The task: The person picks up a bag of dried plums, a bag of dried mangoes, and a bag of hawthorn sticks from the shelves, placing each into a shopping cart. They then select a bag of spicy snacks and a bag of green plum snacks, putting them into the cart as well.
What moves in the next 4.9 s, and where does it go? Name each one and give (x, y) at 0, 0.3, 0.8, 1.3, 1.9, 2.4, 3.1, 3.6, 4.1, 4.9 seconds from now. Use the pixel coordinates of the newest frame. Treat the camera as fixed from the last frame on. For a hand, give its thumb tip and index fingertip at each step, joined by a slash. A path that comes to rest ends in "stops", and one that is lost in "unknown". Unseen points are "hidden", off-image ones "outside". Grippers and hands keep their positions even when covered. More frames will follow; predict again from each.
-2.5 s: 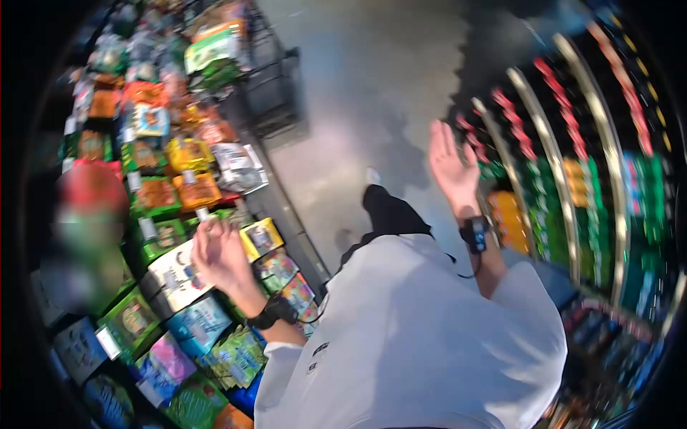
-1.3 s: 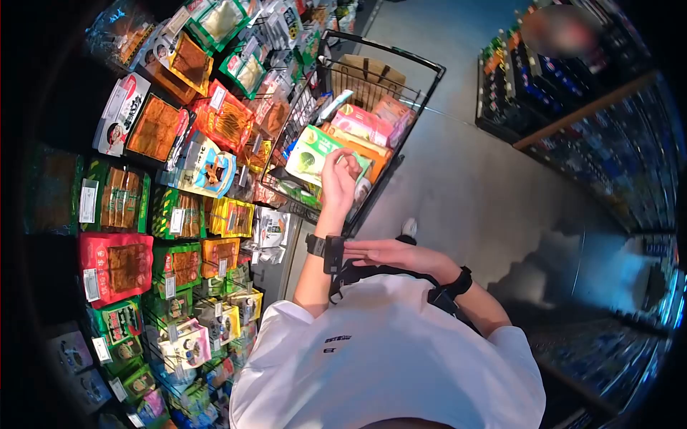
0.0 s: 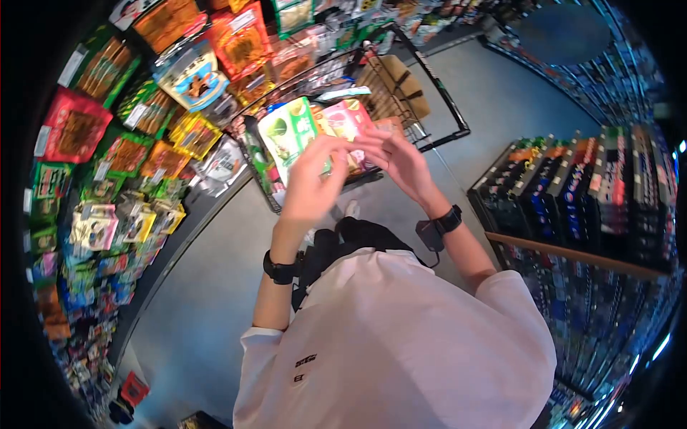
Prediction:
blue and black snack bag: (277, 107) (277, 107) (277, 107) (277, 107) (277, 107) (287, 111) (352, 62) (288, 139) (223, 320) (153, 356)
left hand: (341, 155)/(348, 145) (391, 220)/(428, 202) (394, 230)/(408, 212) (320, 147)/(321, 117) (319, 133)/(279, 126) (312, 136)/(281, 127) (320, 125)/(312, 127) (315, 178)/(294, 157) (251, 345)/(225, 338) (147, 370)/(144, 361)
right hand: (393, 136)/(368, 129) (435, 141)/(411, 122) (417, 138)/(395, 119) (362, 111)/(352, 112) (327, 132)/(315, 131) (293, 121)/(295, 122) (374, 68)/(371, 64) (327, 133)/(317, 127) (252, 305)/(251, 303) (142, 337)/(139, 332)

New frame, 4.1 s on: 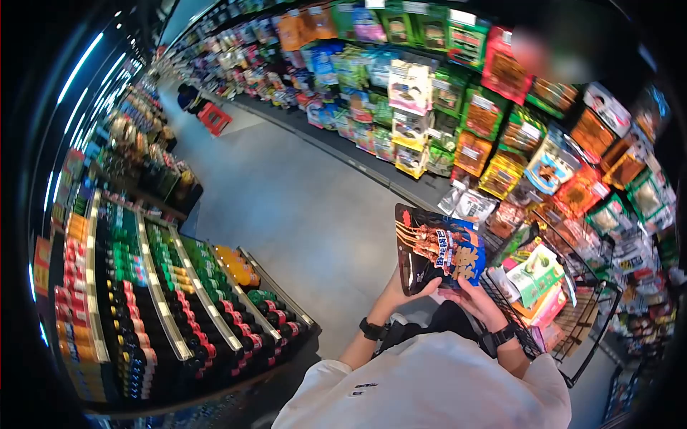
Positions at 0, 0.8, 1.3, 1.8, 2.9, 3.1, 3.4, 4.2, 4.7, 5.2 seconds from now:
blue and black snack bag: (439, 251) (339, 160) (287, 121) (256, 99) (259, 67) (254, 68) (257, 70) (262, 62) (261, 62) (265, 58)
left hand: (438, 283)/(436, 257) (326, 150)/(332, 147) (273, 113)/(279, 115) (247, 93)/(251, 95) (253, 61)/(255, 61) (252, 60)/(254, 62) (257, 61)/(258, 63) (258, 57)/(260, 57) (258, 55)/(260, 55) (263, 51)/(264, 52)
right hand: (462, 277)/(449, 274) (356, 148)/(356, 145) (295, 109)/(297, 113) (261, 87)/(264, 90) (263, 60)/(264, 63) (258, 61)/(261, 61) (262, 63)/(265, 64) (262, 65)/(262, 68) stops

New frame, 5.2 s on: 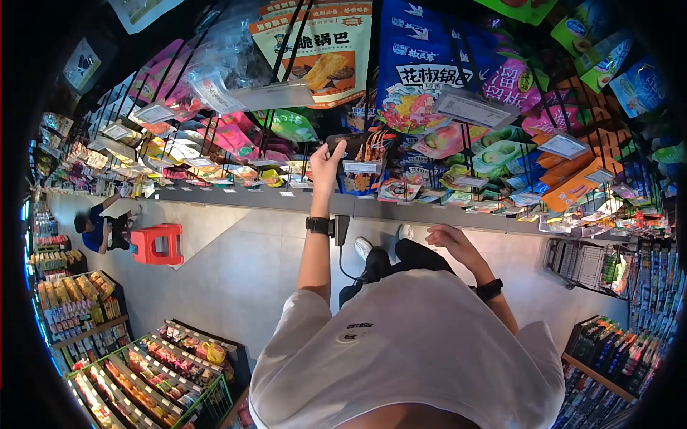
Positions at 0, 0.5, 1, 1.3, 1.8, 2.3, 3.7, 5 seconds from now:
blue and black snack bag: (361, 163) (353, 134) (368, 136) hidden hidden hidden hidden hidden
pink snack pouch: hidden hidden hidden hidden hidden hidden (631, 265) (613, 260)
left hand: (344, 144)/(344, 143) (346, 123)/(345, 123) (387, 189)/(388, 185) (482, 229)/(480, 225) (586, 249)/(584, 248) (609, 291)/(607, 291) (627, 259)/(625, 258) (622, 299)/(618, 299)
right hand: (438, 232)/(429, 232) (469, 265)/(461, 263) (507, 298)/(499, 294) (528, 324)/(523, 319) (563, 332)/(561, 328) (577, 346)/(574, 342) (628, 282)/(627, 279) (612, 256)/(611, 257)

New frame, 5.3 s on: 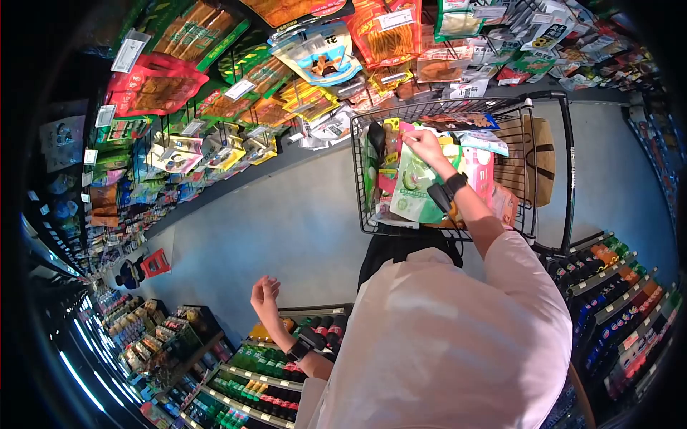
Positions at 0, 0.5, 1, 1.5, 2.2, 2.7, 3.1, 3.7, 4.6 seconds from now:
pink snack pouch: (404, 142) (439, 139) (450, 184) (325, 281) (232, 326) (179, 294) (163, 288) (146, 295) (123, 273)
left hand: (264, 279)/(268, 276) (268, 249)/(272, 245) (293, 233)/(298, 230) (267, 295)/(267, 288) (237, 329)/(236, 322) (182, 299)/(182, 292) (163, 293)/(165, 290) (145, 297)/(148, 295) (122, 276)/(125, 275)
right hand: (405, 140)/(404, 138) (452, 141)/(448, 131) (464, 181)/(466, 170) (331, 273)/(329, 269) (233, 324)/(225, 309) (181, 291)/(181, 287) (165, 284)/(167, 280) (149, 285)/(152, 283) (128, 251)/(130, 251)

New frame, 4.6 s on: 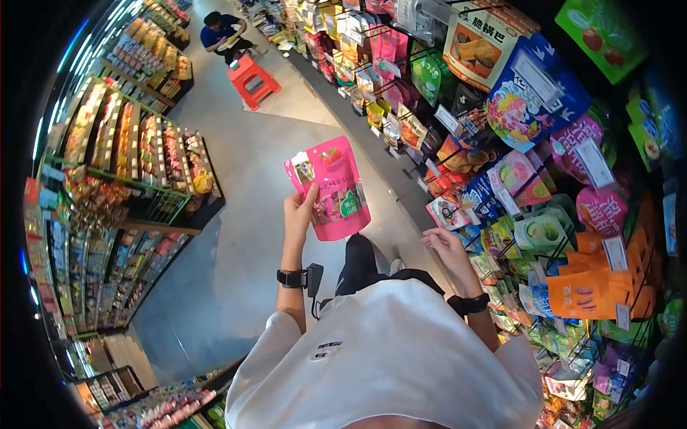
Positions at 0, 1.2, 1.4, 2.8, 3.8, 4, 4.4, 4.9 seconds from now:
pink snack pouch: (330, 189) (365, 62) (363, 62) (377, 63) hidden hidden hidden hidden
left hand: (316, 184)/(320, 193) (352, 55)/(358, 56) (352, 54)/(357, 55) (382, 83)/(381, 81) outside outside unknown
right hand: (432, 236)/(426, 235) (394, 163)/(391, 162) (404, 151)/(401, 149) (364, 254)/(365, 250) outside/(398, 428) outside outside outside

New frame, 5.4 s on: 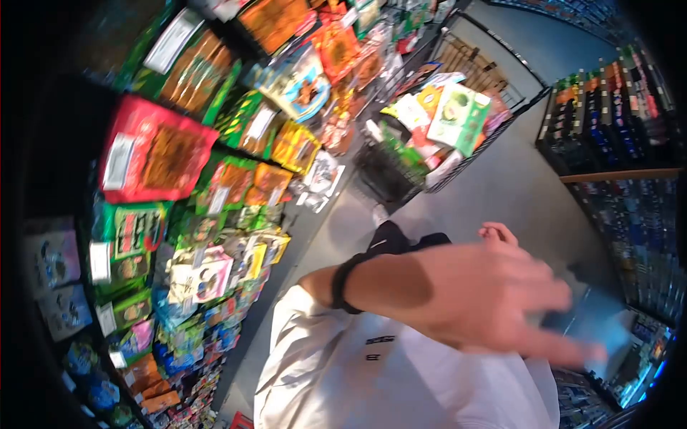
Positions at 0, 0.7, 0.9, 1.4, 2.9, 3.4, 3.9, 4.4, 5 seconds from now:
green plum snack bag: hidden hidden hidden hidden (437, 85) (461, 47) (451, 145) (478, 164) (461, 305)
green and white box: (459, 117) (448, 126) (427, 130) stops
pink box: (494, 109) (494, 109) (478, 98) (462, 110) (474, 108) stops
left hand: (526, 334)/(569, 335) (435, 108)/(427, 105) (451, 109)/(440, 105) (453, 126)/(441, 121) (435, 167)/(422, 161) (415, 170)/(402, 157) (460, 177)/(446, 175) (477, 199)/(466, 183) (473, 330)/(458, 322)
right hand: (492, 231)/(484, 229) (464, 97)/(459, 93) (456, 85)/(453, 81) (450, 103)/(450, 109) (453, 95)/(453, 86) (486, 61)/(489, 55) (484, 152)/(481, 141) (506, 174)/(488, 162) (482, 288)/(474, 285)

